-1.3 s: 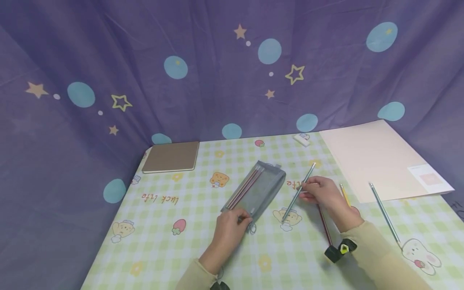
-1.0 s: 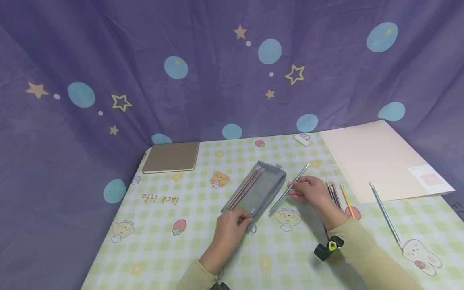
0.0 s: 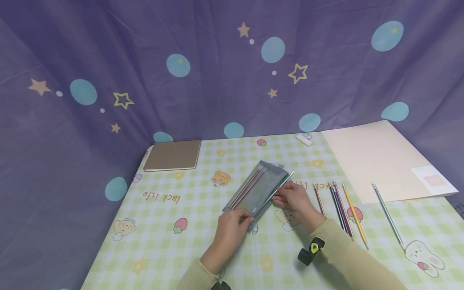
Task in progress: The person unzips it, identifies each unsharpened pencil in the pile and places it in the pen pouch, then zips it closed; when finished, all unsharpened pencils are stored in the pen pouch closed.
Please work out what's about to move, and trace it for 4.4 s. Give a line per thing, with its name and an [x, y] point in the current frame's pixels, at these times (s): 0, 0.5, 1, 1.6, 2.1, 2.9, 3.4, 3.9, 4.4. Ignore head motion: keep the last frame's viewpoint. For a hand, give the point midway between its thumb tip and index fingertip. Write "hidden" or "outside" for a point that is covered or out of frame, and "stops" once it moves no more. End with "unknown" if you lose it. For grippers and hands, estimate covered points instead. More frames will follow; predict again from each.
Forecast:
green striped pencil: [275, 193] [262, 194] [251, 190] [251, 190] hidden hidden hidden hidden hidden
red striped pencil: [321, 208] [321, 208] [321, 208] [321, 208] [321, 208] [322, 216] [321, 213] [308, 198] [291, 192]
right hand: [272, 189] [263, 193] [262, 192] [278, 193] [303, 193] [316, 207] [315, 205] [306, 189] [291, 186]

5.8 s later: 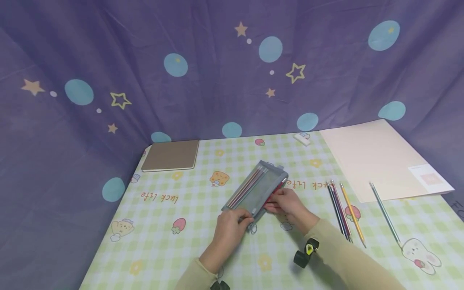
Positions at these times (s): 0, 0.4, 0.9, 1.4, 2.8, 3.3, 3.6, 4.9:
gray mesh pen pouch: [256, 191] [256, 191] [257, 191] [260, 197] [273, 208] [276, 203] stops
red striped pencil: [271, 197] [262, 195] [252, 191] hidden hidden hidden hidden hidden
left hand: [248, 219] [248, 219] [248, 219] [246, 222] [237, 222] [235, 212] stops
right hand: [263, 196] [261, 196] [267, 196] [295, 184] [305, 198] [301, 193] [280, 199] [262, 203]

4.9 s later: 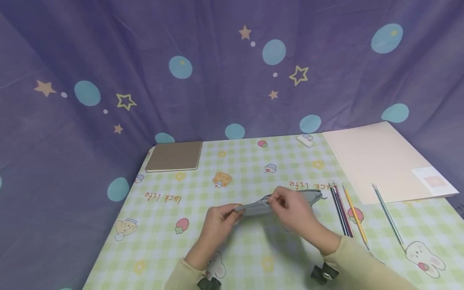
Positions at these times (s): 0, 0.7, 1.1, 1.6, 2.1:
right hand: [265, 203] [320, 191] [325, 189] [322, 188] [325, 198]

